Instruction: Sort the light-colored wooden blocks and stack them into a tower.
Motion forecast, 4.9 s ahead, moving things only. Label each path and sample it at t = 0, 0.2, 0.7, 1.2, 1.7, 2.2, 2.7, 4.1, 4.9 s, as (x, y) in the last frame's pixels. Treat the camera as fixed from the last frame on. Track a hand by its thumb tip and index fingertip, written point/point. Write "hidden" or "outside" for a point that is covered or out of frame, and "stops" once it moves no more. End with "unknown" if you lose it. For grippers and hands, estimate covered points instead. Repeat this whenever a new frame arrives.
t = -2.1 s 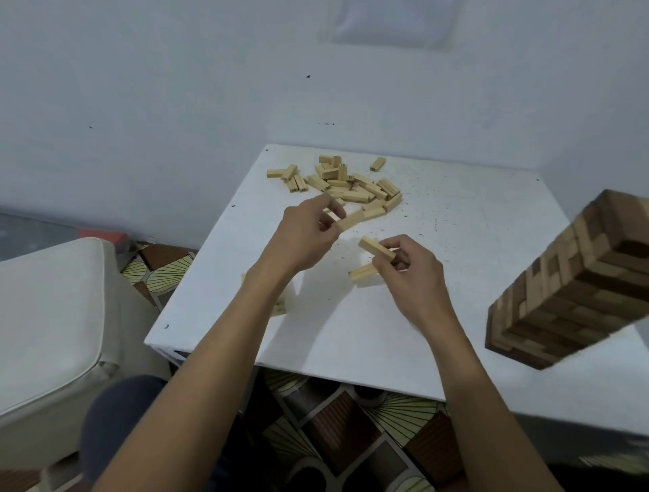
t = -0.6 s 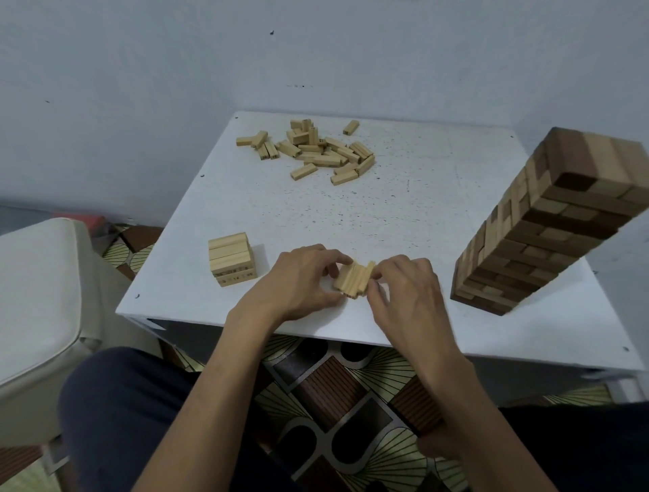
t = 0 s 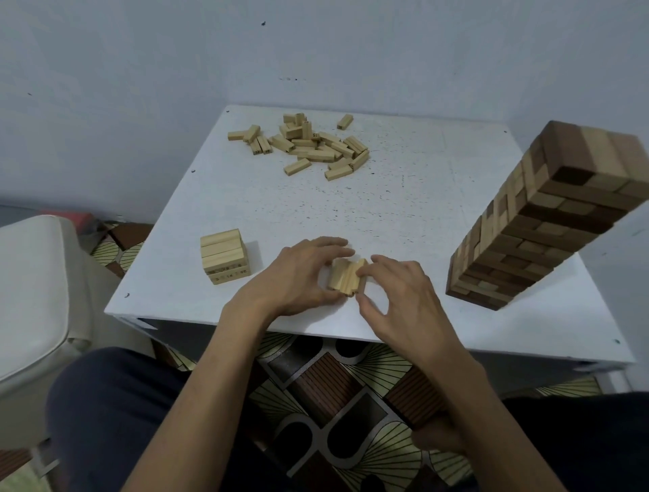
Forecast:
light wooden block: (338, 274) (338, 275) (328, 277) (331, 278) (330, 279) (329, 279) (263, 250) (203, 247) (206, 247)
light wooden block: (349, 278) (348, 278) (342, 278) (343, 280) (342, 280) (341, 280) (278, 249) (216, 243) (220, 244)
light wooden block: (358, 275) (358, 276) (358, 277) (357, 281) (355, 282) (354, 281) (291, 248) (230, 239) (233, 240)
left hand: (348, 295)/(357, 248) (348, 292)/(356, 254) (342, 297)/(347, 254) (341, 296)/(349, 253) (339, 297)/(345, 251) (339, 299)/(342, 232) (280, 270)/(268, 183) (223, 264)/(197, 191) (221, 266)/(201, 195)
right hand: (362, 296)/(359, 275) (363, 295)/(357, 276) (362, 296)/(354, 277) (354, 296)/(352, 268) (349, 298)/(343, 260) (345, 298)/(346, 238) (286, 270)/(282, 194) (224, 261)/(211, 194) (233, 262)/(212, 196)

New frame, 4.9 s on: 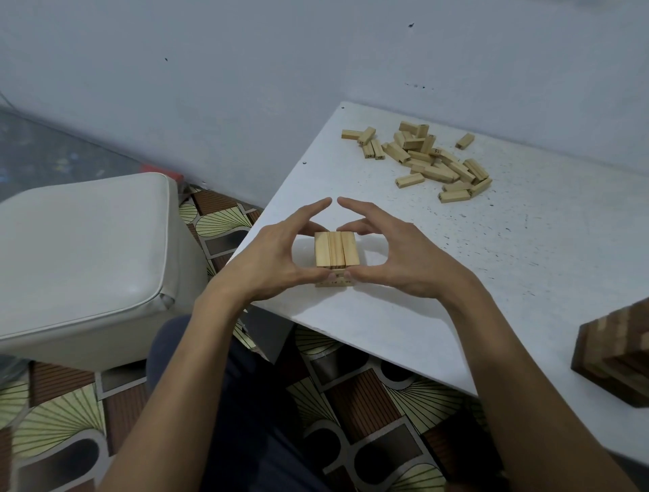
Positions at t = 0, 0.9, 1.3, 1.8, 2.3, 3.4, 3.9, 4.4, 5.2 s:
light wooden block: (410, 180) (410, 180) (410, 180) (410, 180) (410, 180) hidden (417, 188) (441, 234) (467, 284)
light wooden block: (455, 196) (455, 196) (455, 196) (455, 196) (455, 196) (451, 196) (440, 207) (450, 256) (466, 306)
light wooden block: (457, 187) (457, 187) (457, 187) (457, 187) (457, 187) (452, 187) (443, 199) (450, 231) (463, 295)
left hand: (333, 273)/(330, 196) (336, 252)/(320, 198) (300, 229)/(304, 219) (312, 236)/(313, 222) (315, 235)/(312, 221) (429, 184)/(425, 163) (409, 206)/(412, 194) (423, 236)/(434, 237) (464, 309)/(466, 281)
right hand: (346, 272)/(341, 200) (345, 250)/(360, 189) (379, 235)/(367, 217) (365, 245)/(355, 226) (361, 246)/(356, 226) (476, 202)/(460, 190) (458, 209)/(447, 204) (474, 257)/(454, 246) (468, 315)/(472, 288)

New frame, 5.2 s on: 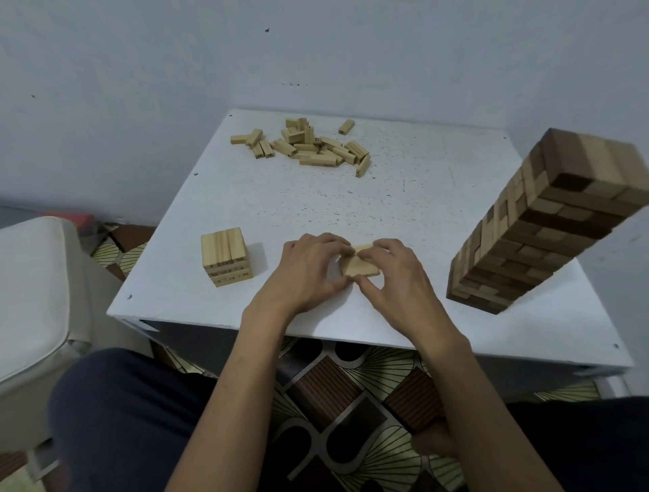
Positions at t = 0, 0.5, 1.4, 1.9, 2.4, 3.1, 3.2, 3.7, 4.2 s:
light wooden block: (358, 251) (356, 255) (354, 255) (354, 254) (354, 255) (355, 255) (355, 254) (355, 255) (344, 239)
light wooden block: (361, 270) (354, 275) (355, 275) (355, 275) (353, 275) (353, 275) (353, 275) (353, 275) (344, 262)
light wooden block: (358, 261) (355, 265) (354, 264) (354, 264) (353, 264) (354, 264) (354, 264) (353, 264) (344, 250)
left hand: (354, 272)/(354, 248) (347, 273)/(338, 237) (337, 277)/(330, 252) (337, 277)/(329, 256) (346, 276)/(331, 239) (349, 277)/(348, 239) (348, 276)/(345, 237) (348, 280)/(345, 243) (341, 271)/(335, 226)
right hand: (358, 276)/(358, 252) (363, 276)/(380, 240) (366, 281)/(379, 247) (364, 280)/(379, 248) (365, 278)/(380, 243) (366, 276)/(371, 240) (366, 276)/(371, 240) (363, 279)/(368, 246) (350, 271)/(357, 228)

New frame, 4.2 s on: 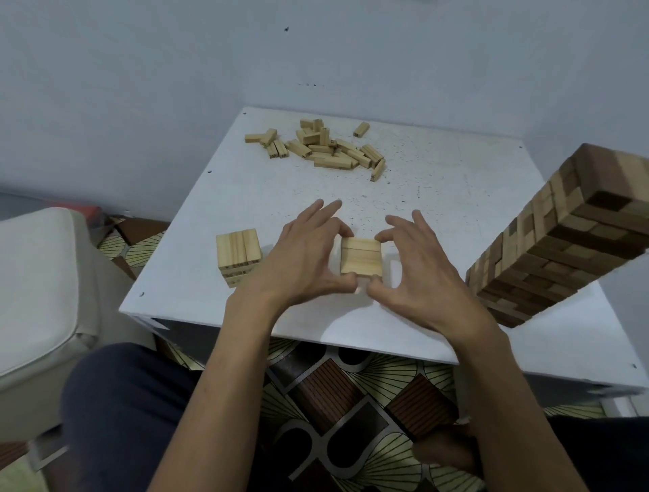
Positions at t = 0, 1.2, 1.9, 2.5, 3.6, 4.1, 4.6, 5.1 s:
light wooden block: (361, 244) (235, 230) stops
light wooden block: (361, 269) (235, 253) stops
light wooden block: (361, 257) (235, 241) stops
left hand: (357, 277)/(351, 231) (236, 266)/(226, 226) (233, 272)/(226, 229) (170, 223)/(192, 206) (209, 241)/(209, 225) (192, 238)/(203, 226) (206, 240)/(215, 228) (201, 239)/(210, 228)
right hand: (367, 277)/(374, 234) (241, 262)/(246, 220) (243, 265)/(240, 213) (249, 210)/(258, 199) (254, 236)/(254, 217) (258, 229)/(260, 216) (251, 233)/(256, 224) (258, 235)/(262, 220)

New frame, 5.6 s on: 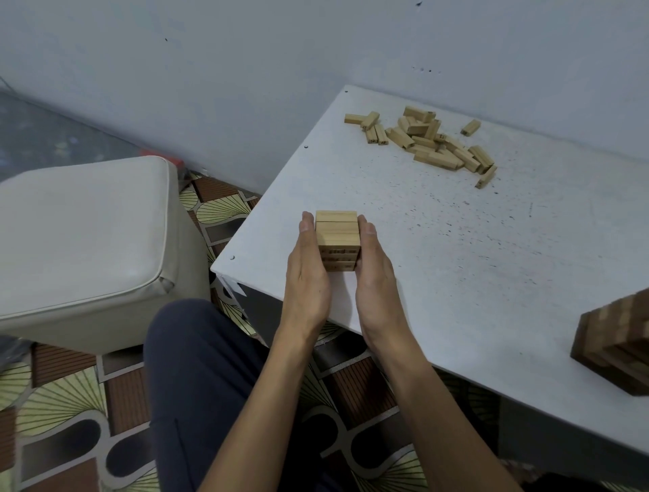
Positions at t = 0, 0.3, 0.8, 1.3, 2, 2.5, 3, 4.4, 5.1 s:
light wooden block: (486, 177) (486, 177) (486, 177) (490, 173) (496, 168) (489, 187) (489, 233) (478, 299) (476, 314)
light wooden block: (443, 161) (443, 161) (443, 161) (446, 159) (449, 156) (455, 159) (477, 225) (462, 294) (460, 307)
light wooden block: (422, 156) (422, 156) (422, 156) hidden hidden hidden hidden (441, 290) (442, 299)
left hand: (305, 223)/(312, 209) (308, 224)/(313, 210) (345, 195)/(332, 167) (458, 162)/(461, 143) (426, 163)/(441, 144) (426, 170)/(437, 155) (469, 224)/(473, 206) (456, 305)/(458, 259) (456, 320)/(463, 279)
right hand: (365, 227)/(351, 214) (362, 229)/(353, 214) (409, 203)/(410, 183) (479, 179)/(480, 167) (486, 183)/(485, 178) (492, 202)/(488, 191) (496, 248)/(488, 246) (479, 316)/(472, 304) (466, 324)/(465, 284)

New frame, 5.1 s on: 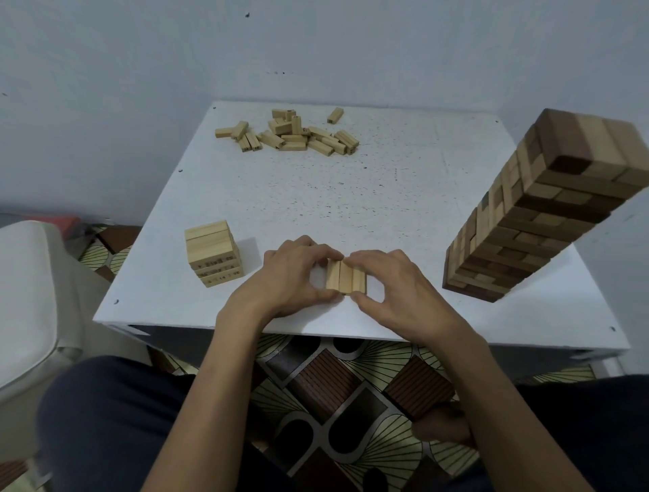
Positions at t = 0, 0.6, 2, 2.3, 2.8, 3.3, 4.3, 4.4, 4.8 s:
light wooden block: (359, 279) (359, 280) (219, 231) (219, 232) (222, 233) (223, 233) (216, 233) stops
light wooden block: (346, 277) (345, 279) (204, 236) stops
light wooden block: (334, 275) (333, 278) (189, 240) stops
left hand: (343, 290)/(344, 251) (345, 295)/(342, 254) (206, 255)/(198, 216) (208, 255)/(199, 217) (201, 265)/(190, 214) (209, 265)/(199, 223) (170, 243)/(181, 222) stops
right hand: (352, 290)/(344, 255) (349, 295)/(345, 240) (212, 251)/(195, 179) (213, 252)/(194, 181) (222, 256)/(213, 199) (220, 262)/(209, 212) (222, 236)/(224, 214) stops

